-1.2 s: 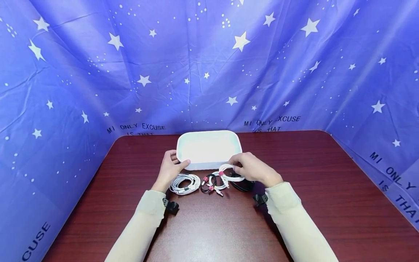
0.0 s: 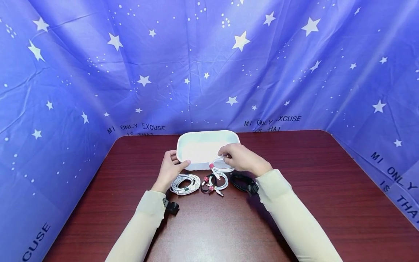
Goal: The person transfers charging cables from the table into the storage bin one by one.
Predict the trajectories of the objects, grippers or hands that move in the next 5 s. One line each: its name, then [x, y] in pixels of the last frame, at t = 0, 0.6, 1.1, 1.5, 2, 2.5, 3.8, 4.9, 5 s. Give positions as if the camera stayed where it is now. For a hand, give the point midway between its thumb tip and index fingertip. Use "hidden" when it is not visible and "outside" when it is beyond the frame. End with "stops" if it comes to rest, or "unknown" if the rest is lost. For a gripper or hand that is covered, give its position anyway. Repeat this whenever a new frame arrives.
white coiled cable with red tie: [222, 165] [217, 157] [210, 150] [207, 147] [201, 147] [199, 148] [195, 155] stops
right hand: [227, 158] [222, 151] [216, 144] [212, 140] [207, 141] [205, 141] [199, 152] stops

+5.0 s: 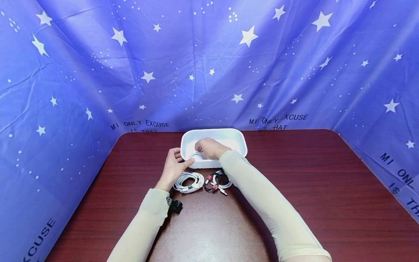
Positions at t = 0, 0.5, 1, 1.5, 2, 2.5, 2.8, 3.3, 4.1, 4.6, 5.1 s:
right hand: [204, 153] [203, 152] [202, 151] [204, 151] [207, 151] [212, 155] [215, 157] [222, 161] [231, 168] [238, 172] [244, 177]

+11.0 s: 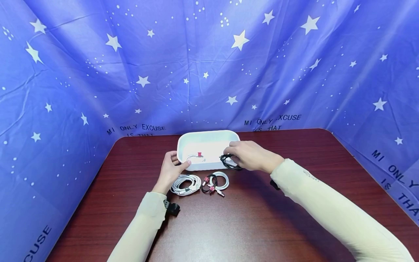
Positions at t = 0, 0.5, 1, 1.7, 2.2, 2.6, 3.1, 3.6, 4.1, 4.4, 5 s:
large black coiled cable: [232, 161] [228, 156] [223, 150] [222, 149] [221, 152] [222, 154] [222, 154] [222, 155] stops
right hand: [235, 157] [231, 151] [226, 147] [225, 146] [223, 150] [224, 151] [225, 154] stops

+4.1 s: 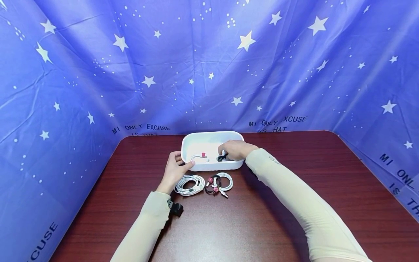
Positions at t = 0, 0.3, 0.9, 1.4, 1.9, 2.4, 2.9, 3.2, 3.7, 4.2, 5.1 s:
right hand: [230, 156] [230, 157] [231, 155] [230, 152] [230, 152] [229, 153] [226, 160] [225, 163] [224, 174] [223, 184] [219, 192]

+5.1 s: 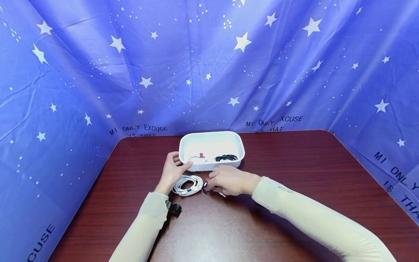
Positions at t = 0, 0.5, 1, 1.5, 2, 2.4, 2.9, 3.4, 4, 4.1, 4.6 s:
small black cable with red ties: [209, 186] [211, 187] [210, 186] [209, 185] [210, 181] [207, 176] [203, 166] [202, 157] [201, 150] stops
right hand: [217, 191] [218, 192] [218, 191] [216, 188] [215, 185] [213, 182] [208, 172] [208, 162] [206, 154] stops

